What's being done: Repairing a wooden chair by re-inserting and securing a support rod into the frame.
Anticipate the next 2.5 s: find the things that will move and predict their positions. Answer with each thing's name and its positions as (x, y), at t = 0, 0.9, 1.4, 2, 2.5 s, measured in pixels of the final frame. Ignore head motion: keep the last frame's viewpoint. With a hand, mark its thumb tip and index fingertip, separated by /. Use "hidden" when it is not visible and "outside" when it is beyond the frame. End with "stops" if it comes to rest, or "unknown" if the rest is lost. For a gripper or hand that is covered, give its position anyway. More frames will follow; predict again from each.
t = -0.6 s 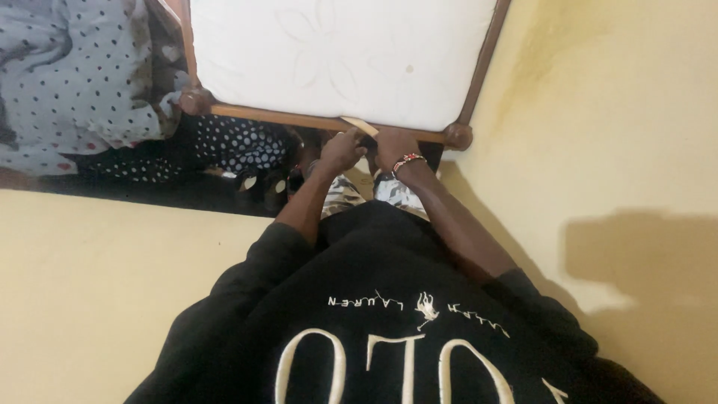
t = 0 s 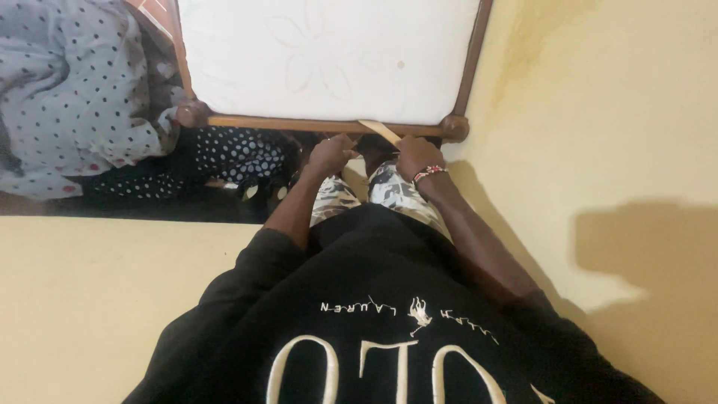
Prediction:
light wooden rod: (381, 131) (397, 138) (412, 141) (419, 133) (436, 130)
right hand: (399, 153)/(401, 150) (420, 154)/(413, 148) (437, 163)/(428, 153) (451, 160)/(443, 149) (466, 156)/(459, 145)

